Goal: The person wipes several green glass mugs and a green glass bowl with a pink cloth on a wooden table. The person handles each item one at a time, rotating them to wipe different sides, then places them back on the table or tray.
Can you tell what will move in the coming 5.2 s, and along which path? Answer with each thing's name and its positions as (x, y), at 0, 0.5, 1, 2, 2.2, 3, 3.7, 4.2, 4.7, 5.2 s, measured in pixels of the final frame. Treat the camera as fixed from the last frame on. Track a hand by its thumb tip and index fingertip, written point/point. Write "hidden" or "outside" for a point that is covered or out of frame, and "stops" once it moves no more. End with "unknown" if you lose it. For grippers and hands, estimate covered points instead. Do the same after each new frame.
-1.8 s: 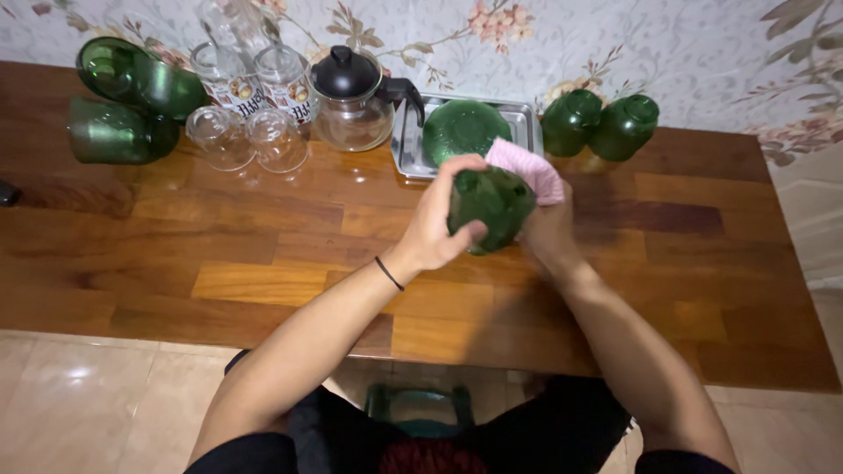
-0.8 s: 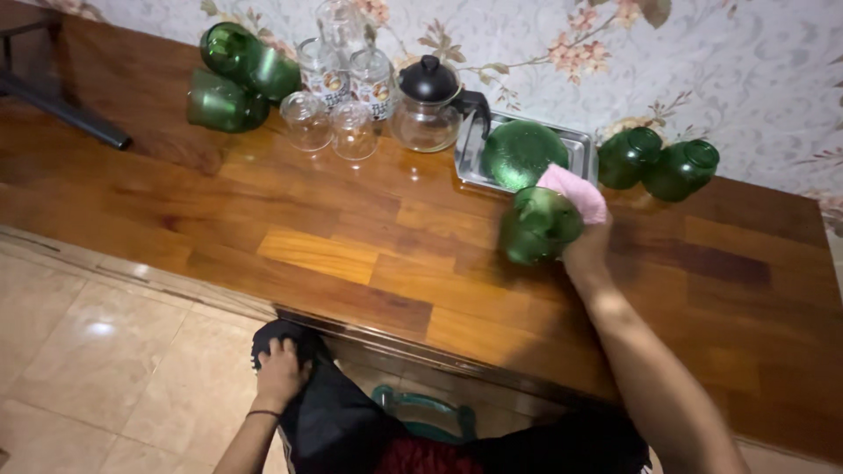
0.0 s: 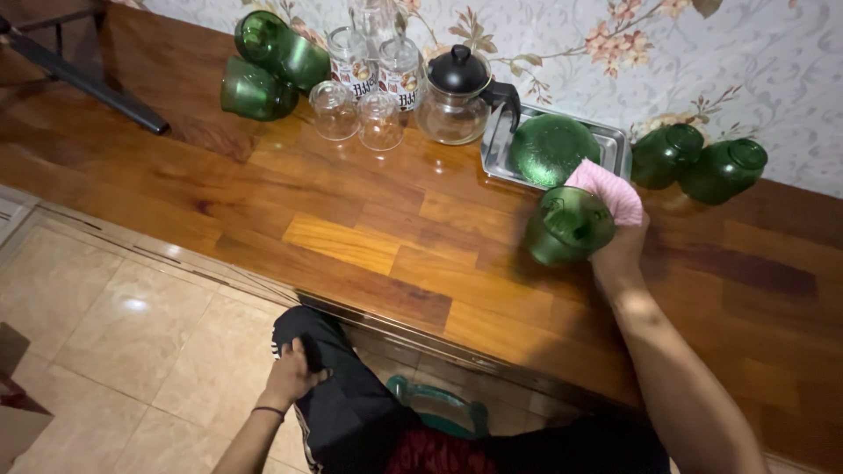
green glass mug: (569, 226) (581, 221) (583, 209) (554, 188) (556, 191) (565, 188) (557, 187) (555, 180) (557, 180) (544, 163)
pink cloth: (609, 191) (624, 189) (631, 199) (595, 202) (599, 206) (610, 208) (592, 205) (599, 210) (602, 217) (571, 226)
left hand: (328, 372)/(296, 347) (550, 359)/(546, 329) (587, 248)/(583, 162) (542, 183)/(532, 164) (543, 183)/(533, 166) (532, 176)/(548, 149) (551, 188)/(539, 166) (567, 207)/(528, 144) (568, 190)/(539, 142) (554, 182)/(519, 146)
right hand: (583, 197)/(583, 181) (592, 189)/(592, 170) (613, 189)/(616, 173) (593, 216)/(601, 171) (595, 214)/(601, 173) (608, 212)/(624, 168) (587, 229)/(589, 177) (595, 216)/(612, 173) (596, 201)/(606, 161) (576, 221)/(592, 175)

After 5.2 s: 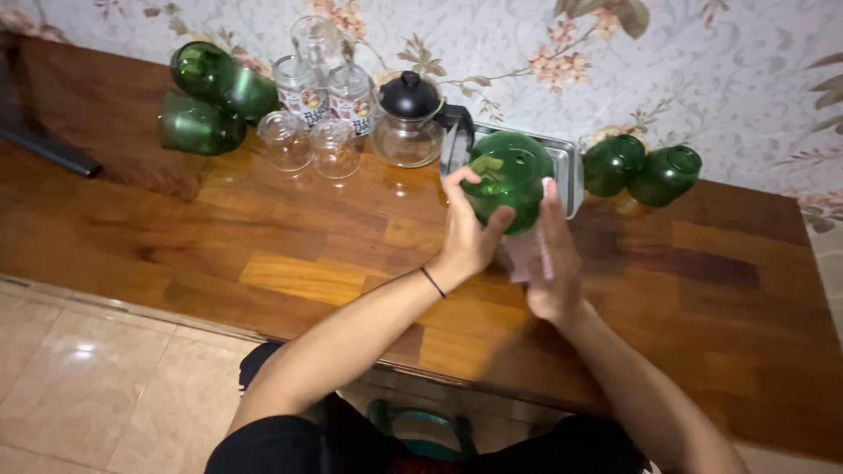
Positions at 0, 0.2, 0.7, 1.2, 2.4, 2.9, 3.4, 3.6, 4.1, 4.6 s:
green glass mug: (503, 191) (487, 178) (455, 152) (566, 197) (671, 214) (688, 157) (687, 152) (688, 152) (687, 148) (663, 168)
pink cloth: (533, 248) (529, 241) (457, 305) (497, 330) stops
left hand: (514, 209)/(478, 176) (495, 189)/(458, 168) (476, 182)/(425, 161) (560, 202)/(542, 155) (661, 250)/(667, 175) (684, 186)/(689, 118) (682, 184)/(688, 112) (682, 182)/(688, 112) (674, 180)/(679, 108) (655, 182)/(651, 120)
right hand: (538, 246)/(548, 202) (530, 245)/(527, 212) (457, 364)/(449, 308) (551, 249)/(618, 172) (657, 226)/(716, 190) (675, 170)/(742, 135) (676, 165)/(739, 133) (675, 165)/(731, 133) (666, 170)/(744, 136) (688, 176)/(775, 151)

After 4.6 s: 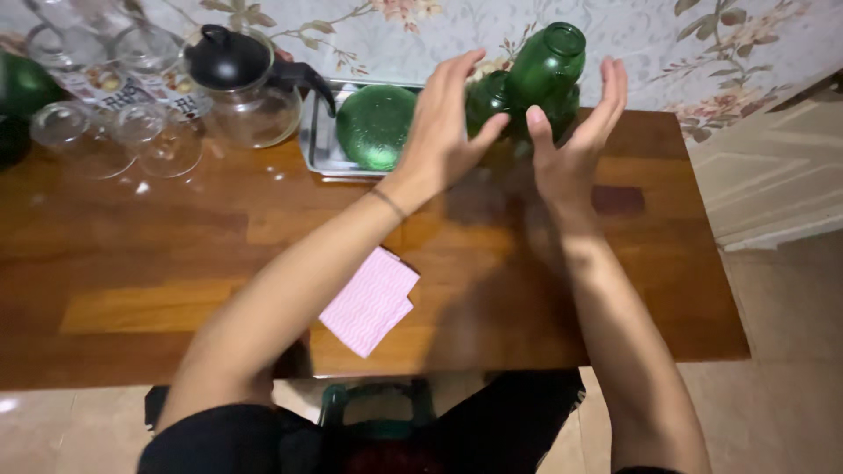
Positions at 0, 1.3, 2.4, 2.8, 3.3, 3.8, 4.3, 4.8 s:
pink cloth: (370, 302) (225, 265) (11, 303) stops
left hand: (502, 119)/(479, 48) (222, 255)/(208, 239) outside outside outside outside (12, 269)/outside (94, 256)/(75, 262)
right hand: (535, 107)/(610, 65) (324, 228)/(321, 218) (152, 245)/(170, 238) (113, 265)/(123, 260) (119, 261)/(128, 258) (122, 261)/(128, 260) (106, 310)/(88, 293) (90, 292)/(78, 272)

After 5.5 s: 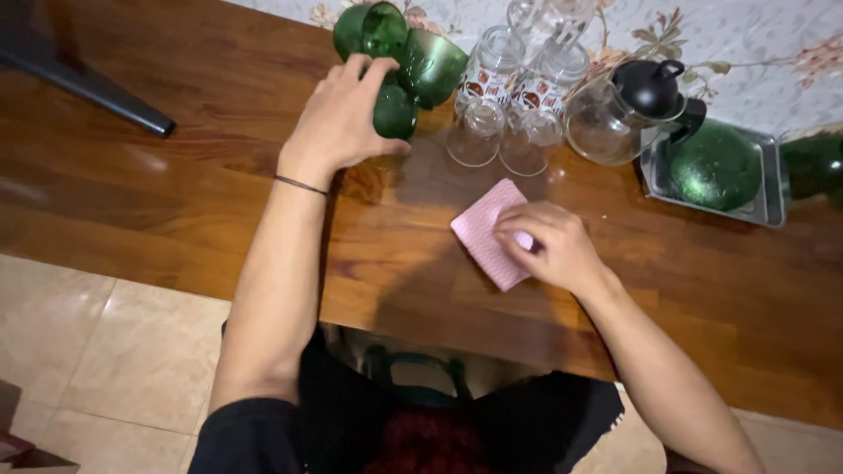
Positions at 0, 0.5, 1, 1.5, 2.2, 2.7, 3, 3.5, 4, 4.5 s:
pink cloth: (495, 234) (495, 234) (495, 234) (495, 234) (495, 234) (495, 234) (495, 234) (475, 183) (521, 197) (530, 207)
green glass mug: (386, 108) (381, 110) (491, 196) (507, 178) (536, 201) (526, 191) (472, 120) (424, 99) (440, 113) (430, 119)
left hand: (403, 152)/(394, 63) (386, 152)/(389, 79) (492, 229)/(509, 164) (506, 214)/(514, 135) (524, 209)/(531, 152) (512, 225)/(528, 144) (453, 148)/(458, 79) (412, 119)/(406, 58) (445, 150)/(411, 68) (442, 141)/(394, 68)
right hand: (499, 236)/(501, 226) (504, 234)/(503, 226) (485, 245)/(543, 174) (527, 228)/(572, 159) (529, 239)/(561, 156) (548, 214)/(564, 146) (520, 220)/(509, 182) (465, 228)/(449, 183) (526, 211)/(521, 194) (534, 224)/(537, 208)

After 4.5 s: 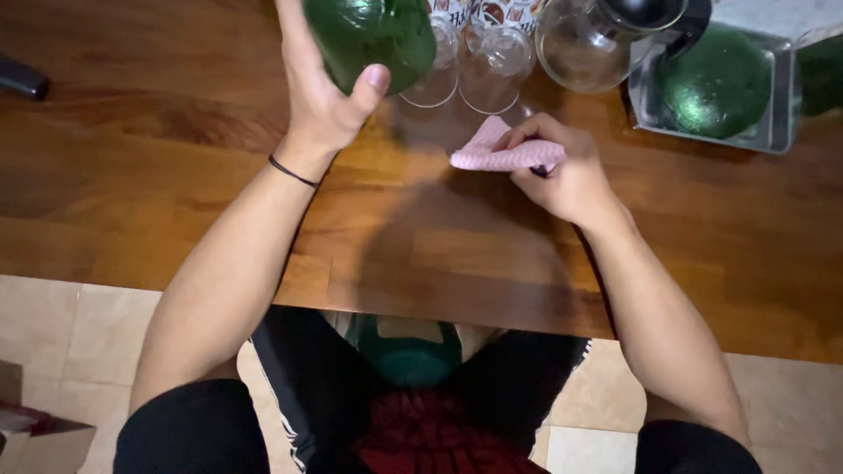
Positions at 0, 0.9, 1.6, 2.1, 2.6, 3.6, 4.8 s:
pink cloth: (504, 150) (487, 151) (531, 128) (537, 99) (454, 89) (439, 160) (512, 120)
green glass mug: (371, 39) (366, 17) (396, 34) (410, 43) (418, 52) (428, 101) (450, 84)
left hand: (384, 72)/outside (378, 62)/outside (421, 84)/outside (430, 99)/outside (440, 100)/outside (440, 158)/(419, 21) (467, 131)/(439, 22)
right hand: (512, 167)/(515, 148) (476, 174)/(494, 149) (528, 119)/(549, 119) (550, 114)/(550, 54) (460, 108)/(478, 21) (455, 162)/(480, 59) (488, 147)/(492, 94)

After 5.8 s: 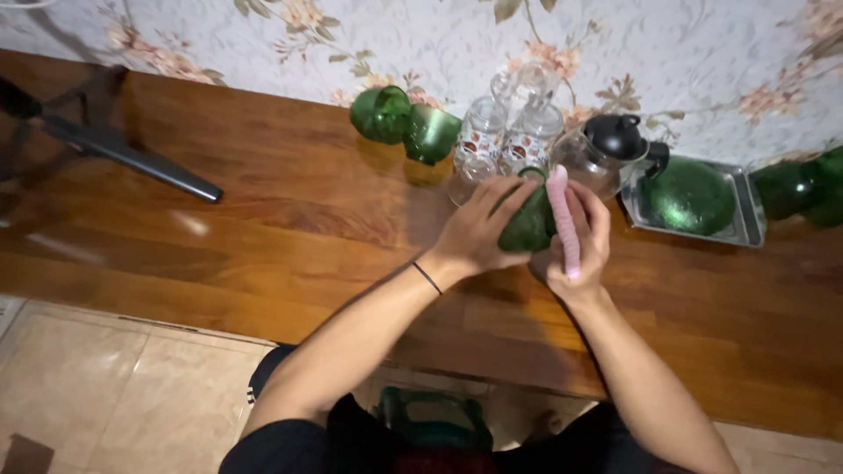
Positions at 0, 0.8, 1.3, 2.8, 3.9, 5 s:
pink cloth: (562, 221) (561, 222) (563, 223) (563, 231) (590, 219) (600, 210)
green glass mug: (528, 217) (521, 217) (521, 219) (528, 222) (539, 225) (552, 215)
left hand: (532, 251)/(531, 184) (528, 249)/(527, 184) (523, 255)/(530, 192) (536, 252)/(530, 189) (206, 168)/(148, 139) (546, 262)/(550, 186)
right hand: (559, 231)/(564, 190) (551, 236)/(557, 201) (557, 278)/(559, 198) (521, 250)/(558, 199) (534, 256)/(554, 205) (533, 235)/(578, 186)

